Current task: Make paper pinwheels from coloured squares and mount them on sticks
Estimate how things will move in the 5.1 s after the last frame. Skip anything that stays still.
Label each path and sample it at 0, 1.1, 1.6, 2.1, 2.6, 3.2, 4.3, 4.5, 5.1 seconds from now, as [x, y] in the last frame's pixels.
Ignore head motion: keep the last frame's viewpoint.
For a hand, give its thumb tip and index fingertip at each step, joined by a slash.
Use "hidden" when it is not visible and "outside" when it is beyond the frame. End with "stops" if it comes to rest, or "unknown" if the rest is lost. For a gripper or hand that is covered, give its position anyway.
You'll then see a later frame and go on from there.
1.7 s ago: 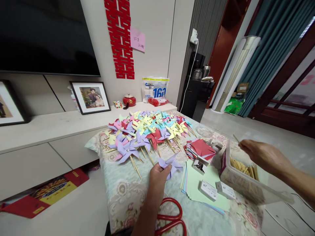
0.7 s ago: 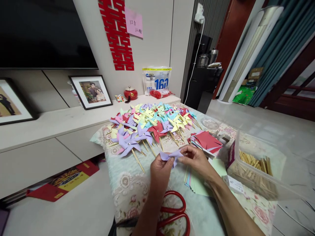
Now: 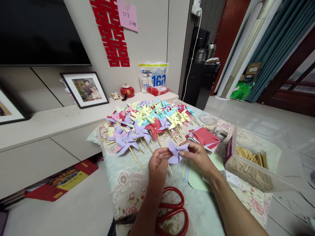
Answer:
purple paper pinwheel: [177, 151] [174, 187] [179, 174] [177, 175] [180, 154] [191, 146] [184, 172] [182, 172] [174, 182]
wooden stick: [170, 170] [161, 160] [164, 156] [165, 153] [170, 155] [168, 146] [163, 165] [163, 161] [164, 158]
left hand: [170, 156]/[169, 150] [162, 150]/[163, 144] [166, 150]/[166, 150] [167, 152]/[166, 154] [177, 155]/[174, 155] [160, 149]/[155, 144] [164, 150]/[165, 146] [164, 151]/[163, 147] [161, 151]/[157, 148]
right hand: [179, 153]/[179, 151] [178, 188]/[176, 182] [180, 173]/[179, 168] [178, 174]/[178, 171] [184, 155]/[182, 148] [192, 149]/[190, 142] [186, 172]/[185, 167] [184, 172]/[183, 167] [177, 184]/[176, 180]

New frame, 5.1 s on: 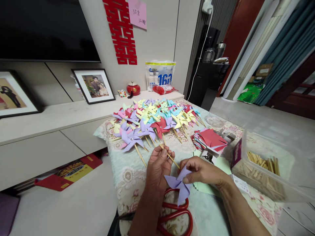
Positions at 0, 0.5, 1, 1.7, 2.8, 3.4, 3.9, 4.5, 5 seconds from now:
purple paper pinwheel: [180, 183] [183, 187] [184, 160] [180, 156] [181, 159] [180, 158] [177, 155] [171, 150] [179, 154]
wooden stick: [170, 157] [172, 156] [182, 178] stops
wooden stick: hidden hidden hidden hidden hidden hidden [206, 149] [173, 170] [174, 166]
left hand: [168, 150]/[163, 147] [173, 151]/[169, 149] [173, 151]/[175, 154] [186, 159]/[182, 152] [185, 159]/[182, 154] [185, 158]/[181, 154] [180, 156]/[178, 151] [174, 151]/[170, 148] [182, 158]/[178, 151]
right hand: [183, 185]/[182, 181] [188, 189]/[187, 185] [186, 160]/[186, 158] unknown

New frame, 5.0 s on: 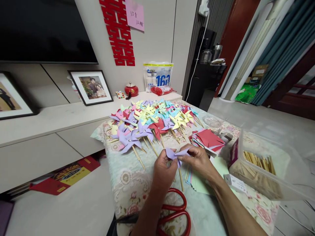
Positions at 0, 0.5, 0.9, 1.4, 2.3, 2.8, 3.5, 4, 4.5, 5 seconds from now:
purple paper pinwheel: [176, 155] [176, 182] [176, 182] [181, 172] [188, 165] [186, 164] [187, 163] stops
wooden stick: [172, 167] [173, 163] [163, 149] [169, 151] [180, 157] stops
left hand: [180, 159]/[176, 152] [162, 150]/[169, 149] [164, 149]/[164, 146] [170, 151]/[169, 149] [181, 157]/[180, 157] [180, 158]/[179, 158] [179, 159]/[179, 159] [178, 158]/[180, 159] stops
right hand: [178, 156]/[179, 156] [179, 186]/[176, 179] [178, 186]/[176, 180] [180, 172]/[181, 171] [188, 157]/[183, 161] [187, 158]/[182, 162] [186, 159]/[183, 162] [186, 159]/[183, 162] [185, 159]/[180, 158] [186, 157]/[182, 157]

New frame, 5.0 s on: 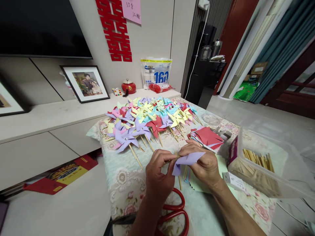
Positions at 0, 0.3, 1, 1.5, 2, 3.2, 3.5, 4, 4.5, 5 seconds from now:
purple paper pinwheel: [185, 161] [186, 160] [180, 154] [172, 152] [171, 153] [161, 146] [163, 144] [167, 143] [166, 142] [169, 144]
wooden stick: [176, 157] [176, 157] [173, 165] hidden hidden [167, 169] [169, 161] [175, 166] [175, 164] [181, 149]
left hand: [175, 159]/[178, 159] [175, 160]/[180, 159] [185, 161]/[181, 152] [177, 155]/[173, 154] [176, 154]/[174, 156] [165, 149]/[163, 147] [166, 149]/[167, 147] [165, 152]/[161, 148] [164, 151]/[161, 150] [162, 152]/[160, 145]
right hand: [184, 156]/[180, 157] [186, 155]/[180, 158] [181, 155]/[181, 155] [184, 151]/[178, 144] [182, 151]/[175, 149] [170, 162]/[172, 162] [164, 171]/[172, 173] [169, 171]/[175, 174] [172, 169]/[176, 171] [191, 151]/[186, 155]

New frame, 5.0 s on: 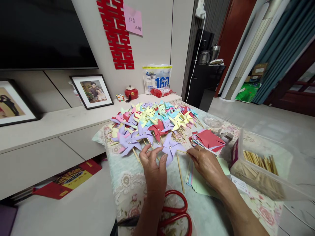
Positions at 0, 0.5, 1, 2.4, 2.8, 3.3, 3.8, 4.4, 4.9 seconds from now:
purple paper pinwheel: [170, 147] [170, 151] [180, 124] hidden [194, 115] stops
wooden stick: [180, 173] [180, 173] [180, 173] [180, 173] [180, 173] [174, 166] [158, 199] [164, 198] [172, 209]
wooden stick: [183, 151] [182, 154] [188, 135] hidden [201, 125] stops
red-handled scissors: [164, 216] [164, 216] [164, 216] [164, 216] [167, 222] [162, 219] [198, 234] outside [207, 231]
left hand: [164, 155]/[162, 148] [166, 155]/[165, 155] [167, 158]/[167, 149] [173, 163]/[174, 164] [176, 167]/[175, 167] [174, 158]/[173, 162] [164, 188]/[165, 189] [168, 196]/[166, 202] [176, 207]/[171, 211]
right hand: [192, 154]/[187, 158] [192, 155]/[189, 161] [193, 137]/[191, 142] [186, 121]/[185, 122] outside [178, 222]/[167, 221] outside outside outside

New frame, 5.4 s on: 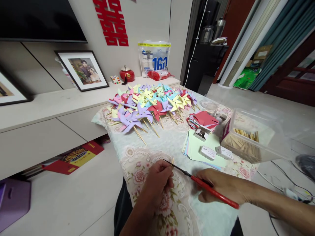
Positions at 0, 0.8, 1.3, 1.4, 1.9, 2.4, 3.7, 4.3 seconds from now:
wooden stick: [170, 172] [173, 172] [169, 182] [171, 184] [174, 168] [182, 175] [171, 167] [174, 172]
red-handled scissors: [194, 178] [195, 177] [195, 175] [193, 177] [196, 163] [193, 159] [209, 191] [200, 183]
left hand: [174, 166]/[170, 171] [173, 168]/[174, 173] [174, 165]/[171, 161] [172, 161]/[168, 159] [162, 157]/[160, 159] [178, 176]/[183, 179] [173, 166]/[171, 171] [178, 171]/[174, 176]
right hand: [204, 201]/[205, 192] [212, 195]/[212, 191] [191, 192]/[196, 191] [188, 196]/[191, 194] [184, 180]/[188, 173] [186, 177]/[187, 170] [214, 217]/[219, 211] [200, 205]/[209, 197]

